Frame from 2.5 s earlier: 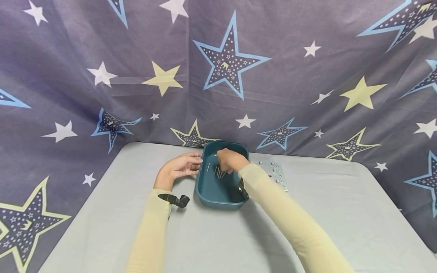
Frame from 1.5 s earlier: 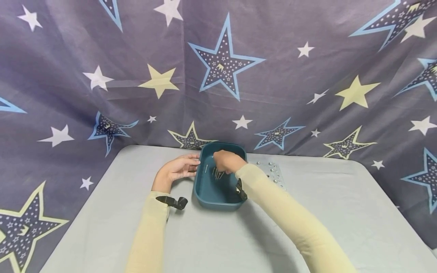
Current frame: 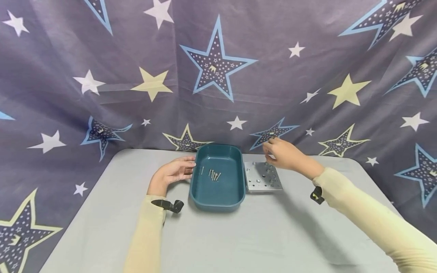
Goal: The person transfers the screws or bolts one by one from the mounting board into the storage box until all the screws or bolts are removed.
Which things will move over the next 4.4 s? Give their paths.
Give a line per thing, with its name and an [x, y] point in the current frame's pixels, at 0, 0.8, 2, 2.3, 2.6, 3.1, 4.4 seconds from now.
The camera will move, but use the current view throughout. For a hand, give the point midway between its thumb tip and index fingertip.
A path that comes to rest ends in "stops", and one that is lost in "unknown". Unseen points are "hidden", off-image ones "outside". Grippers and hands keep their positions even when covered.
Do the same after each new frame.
right hand: [261, 155] [267, 165] stops

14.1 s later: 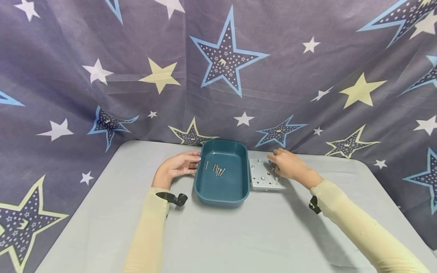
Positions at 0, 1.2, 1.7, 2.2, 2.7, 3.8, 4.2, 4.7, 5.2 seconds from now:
thin metal screw: [272, 161] [259, 153] [250, 147] [234, 145] [226, 146] [210, 158] [209, 161] [209, 163] [209, 165]
right hand: [268, 164] [256, 153] [245, 144] [229, 140] [220, 141] [206, 153] [205, 155] [206, 158] [206, 160]

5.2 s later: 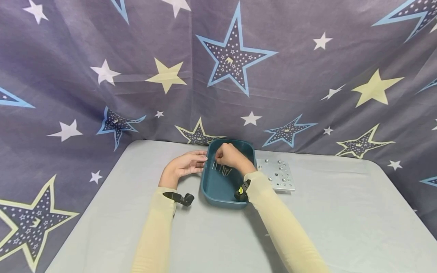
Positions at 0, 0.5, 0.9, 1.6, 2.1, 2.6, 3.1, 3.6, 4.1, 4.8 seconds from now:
right hand: [212, 160] [211, 160] [211, 160] [214, 160] [213, 157] [214, 153] [225, 141] [252, 147] [258, 155] [259, 162]

